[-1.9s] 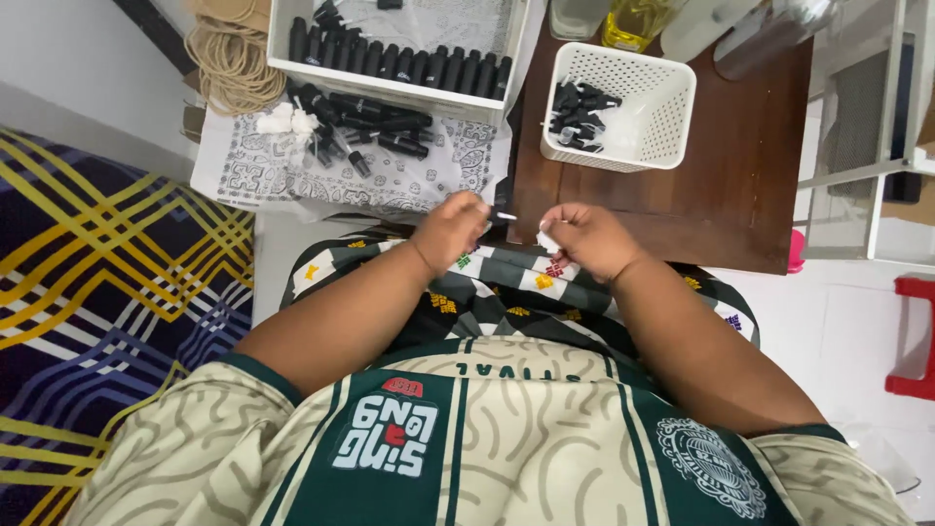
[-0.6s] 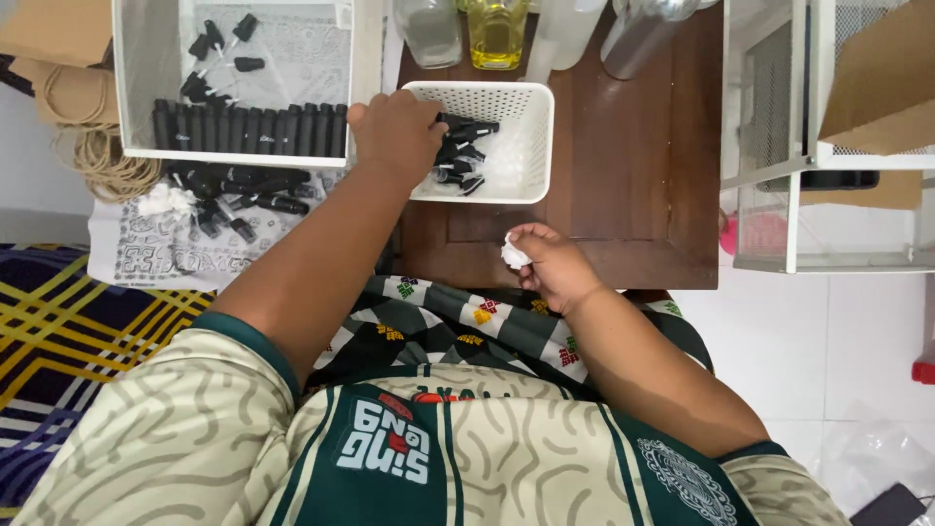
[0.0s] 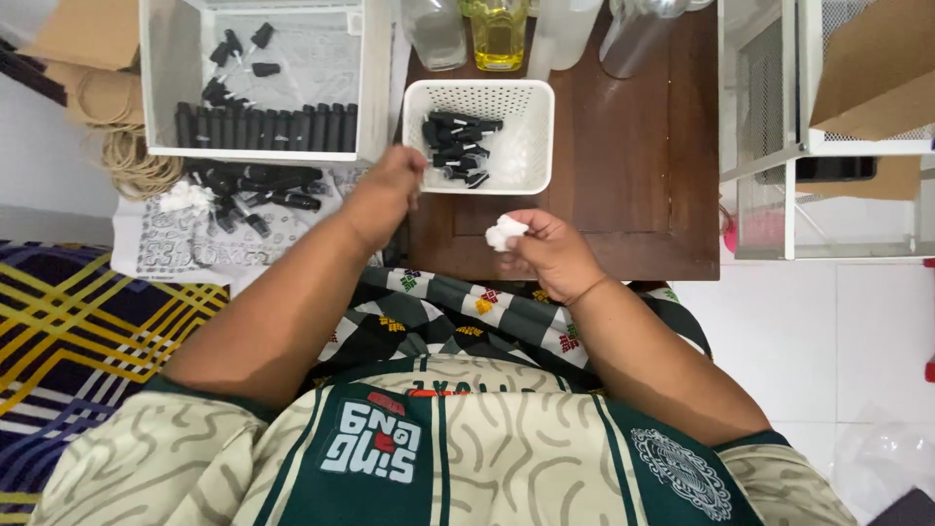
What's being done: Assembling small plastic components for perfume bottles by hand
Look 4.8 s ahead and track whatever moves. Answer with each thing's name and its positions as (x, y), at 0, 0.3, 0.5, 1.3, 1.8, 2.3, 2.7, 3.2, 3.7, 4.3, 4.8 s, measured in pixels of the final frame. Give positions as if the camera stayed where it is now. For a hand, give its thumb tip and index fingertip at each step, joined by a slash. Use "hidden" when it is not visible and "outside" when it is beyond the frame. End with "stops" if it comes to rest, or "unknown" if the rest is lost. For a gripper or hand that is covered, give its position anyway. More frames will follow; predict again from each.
crumpled white tissue: (505, 231) (492, 252) (476, 273) (457, 319) (440, 323) (438, 341) (422, 339) (421, 342) (431, 340) stops
small clear plastic cap: hidden hidden (451, 278) (424, 318) (414, 315) (415, 342) (405, 328) (399, 346) (415, 338) (414, 338) hidden
left hand: (415, 172)/(427, 168) (469, 278)/(467, 249) (452, 265)/(458, 267) (431, 319)/(428, 284) (418, 321)/(414, 284) (420, 355)/(417, 314) (411, 334)/(406, 303) (412, 366)/(409, 321) (418, 346)/(423, 324) (408, 338)/(417, 326) (404, 334)/(415, 345)
right hand: (505, 244)/(505, 221) (491, 260)/(496, 240) (467, 282)/(475, 259) (449, 329)/(456, 293) (437, 347)/(442, 299) (432, 352)/(447, 327) (422, 357)/(435, 328) (433, 352)/(445, 342) (440, 346)/(451, 346) (437, 344)/(451, 337) (438, 342)/(448, 336)

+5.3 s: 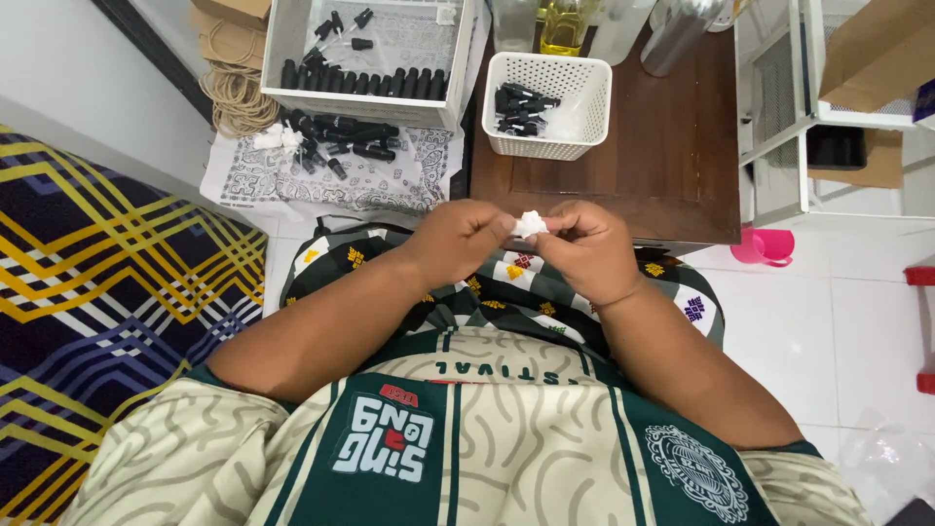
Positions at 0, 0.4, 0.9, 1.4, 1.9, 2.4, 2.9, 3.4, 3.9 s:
crumpled white tissue: (529, 225) (536, 225) (566, 189) (565, 185) (550, 202) (578, 190) (558, 192) (522, 183) (491, 210)
thin translucent dip tube: hidden hidden hidden hidden hidden hidden hidden (328, 138) (507, 162)
left hand: (514, 224)/(513, 238) (521, 230)/(526, 220) (516, 189)/(518, 174) (548, 130)/(546, 115) (433, 145)/(416, 171) (317, 183)/(312, 183) (342, 163)/(328, 168) (327, 162)/(332, 171) (475, 223)/(479, 241)
right hand: (533, 234)/(544, 224) (535, 233)/(545, 227) (571, 198)/(579, 196) (573, 193)/(579, 192) (562, 201)/(565, 193) (589, 189)/(584, 193) (572, 186)/(572, 181) (538, 186)/(539, 175) (484, 224)/(485, 193)

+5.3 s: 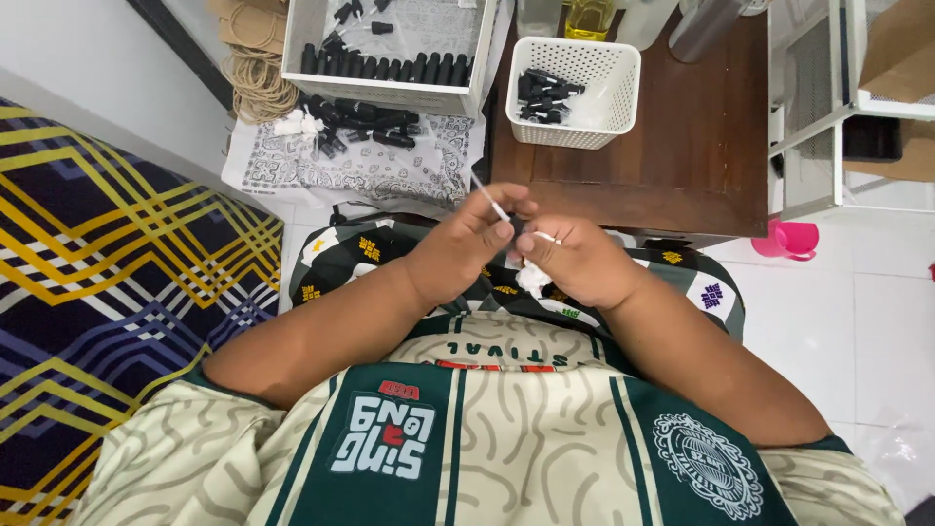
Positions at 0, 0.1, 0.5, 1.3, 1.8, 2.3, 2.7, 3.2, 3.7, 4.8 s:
crumpled white tissue: (533, 275) (523, 282) (510, 249) (527, 235) (563, 213) (549, 224) (529, 225) (547, 231) (542, 243) (538, 246)
black spray pump head: (514, 228) (493, 233) (489, 240) (511, 228) (364, 135) (477, 222) (478, 237) (479, 254) hidden hidden
thin translucent dip tube: (484, 190) (466, 209) (435, 203) (480, 181) (490, 171) (502, 159) (452, 126) (483, 156) (506, 170) (496, 173)
small clear plastic cap: hidden hidden hidden hidden (545, 200) (531, 214) (494, 199) (508, 235) stops
left hand: (506, 221)/(522, 196) (511, 225)/(535, 202) (502, 212)/(526, 197) (516, 203)/(516, 220) (359, 118)/(374, 144) (517, 227)/(510, 201) (487, 185)/(487, 187) (507, 221)/(489, 229) (519, 228)/(515, 241) (509, 238)/(512, 223)
right hand: (515, 234)/(525, 258) (501, 247)/(515, 264) (480, 246)/(507, 260) (488, 240)/(533, 248) (523, 215)/(536, 201) (519, 233)/(520, 208) (532, 229)/(535, 185) (534, 246)/(548, 218) (519, 253)/(522, 245) (526, 251)/(523, 237)

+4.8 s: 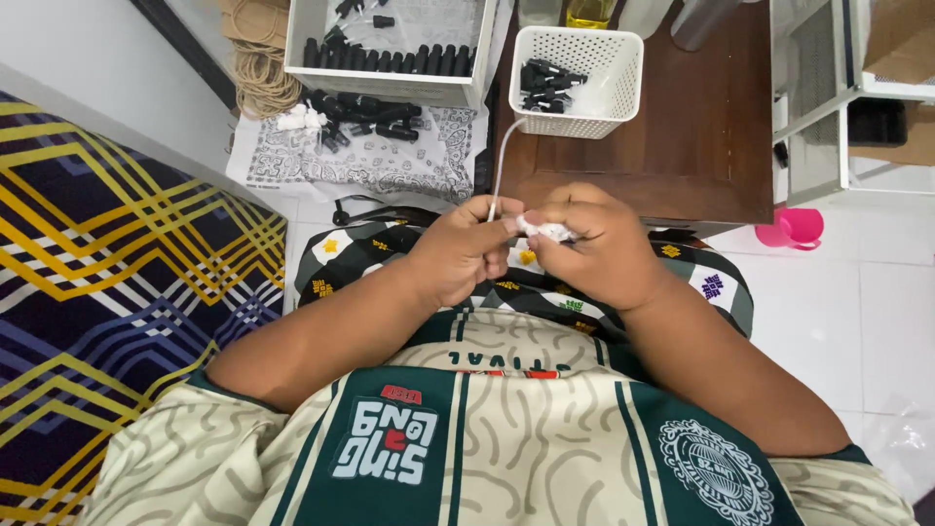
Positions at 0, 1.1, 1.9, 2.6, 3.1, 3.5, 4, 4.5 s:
crumpled white tissue: (545, 229) (546, 225) (576, 225) (578, 223) (574, 227) (568, 233) (571, 230) (564, 235)
black spray pump head: hidden (498, 226) (526, 228) (523, 221) (518, 222) (524, 232) (517, 223) hidden
thin translucent dip tube: (501, 158) (512, 156) (565, 177) (541, 157) (535, 158) (567, 182) (541, 158) (557, 166)
small clear plastic cap: (517, 225) (535, 233) hidden hidden hidden hidden hidden (551, 240)
left hand: (515, 223)/(518, 208) (540, 231)/(533, 202) (567, 226)/(564, 205) (566, 222)/(563, 195) (559, 218)/(553, 215) (562, 230)/(565, 205) (557, 220)/(548, 223) (555, 211)/(543, 223)
right hand: (533, 234)/(530, 220) (557, 232)/(559, 222) (585, 232)/(592, 218) (580, 236)/(580, 207) (581, 237)/(587, 218) (569, 238)/(580, 229) (565, 237)/(579, 229) (562, 241)/(567, 224)

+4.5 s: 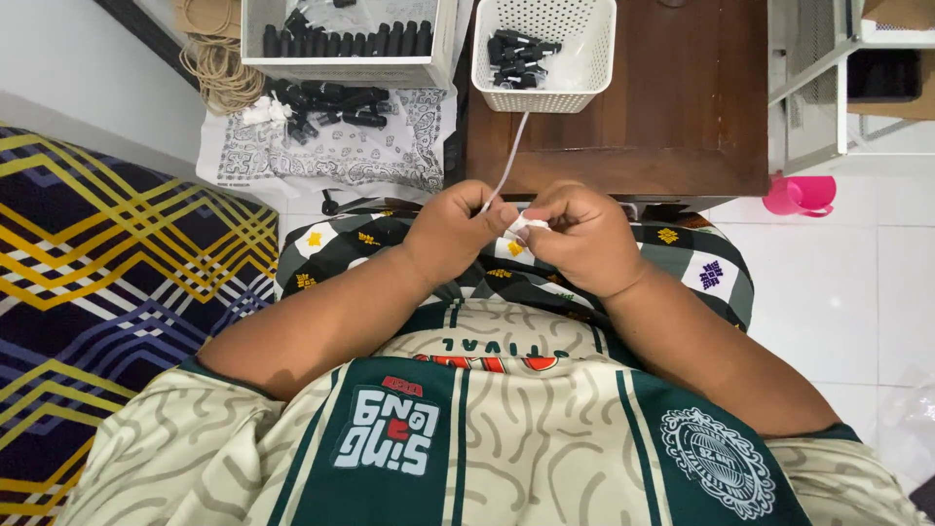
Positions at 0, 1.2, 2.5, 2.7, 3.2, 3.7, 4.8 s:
crumpled white tissue: (526, 225) (523, 227) (585, 156) (586, 145) (537, 185) (524, 193) (496, 200)
black spray pump head: hidden hidden (536, 97) (524, 153) (491, 172) (453, 194) hidden
thin translucent dip tube: (514, 152) (525, 164) (549, 51) (554, 111) (554, 151) (543, 151) (523, 168)
left hand: (514, 201)/(505, 213) (509, 204)/(510, 207) (547, 67)/(556, 81) (536, 129)/(540, 141) (514, 205)/(512, 211) (455, 170)/(474, 161) (481, 201)/(487, 222)
right hand: (525, 231)/(528, 214) (516, 224)/(524, 211) (590, 154)/(585, 150) (586, 149)/(582, 136) (527, 185)/(529, 178) (512, 197)/(514, 187) (478, 196)/(484, 194)

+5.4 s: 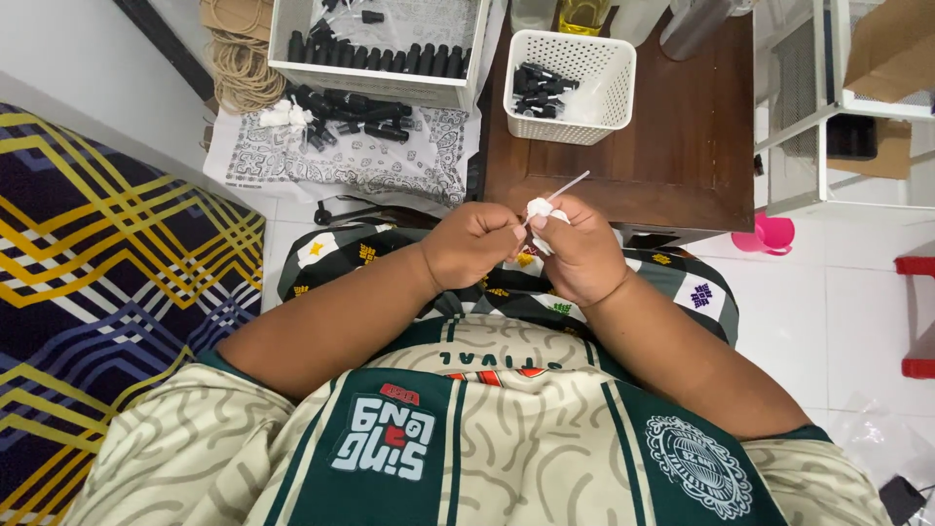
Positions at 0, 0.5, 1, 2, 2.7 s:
crumpled white tissue: (545, 216) (553, 204) (539, 208) (540, 201) (571, 199)
thin translucent dip tube: (564, 188) (559, 188) (545, 193) (520, 178) (567, 174)
left hand: (523, 228)/(518, 254) (515, 235)/(508, 256) (517, 231)/(508, 253) (510, 210)/(515, 233) (492, 193)/(499, 181)
right hand: (528, 216)/(534, 215) (536, 207)/(537, 202) (526, 213)/(532, 209) (532, 206)/(526, 188) (566, 180)/(570, 186)

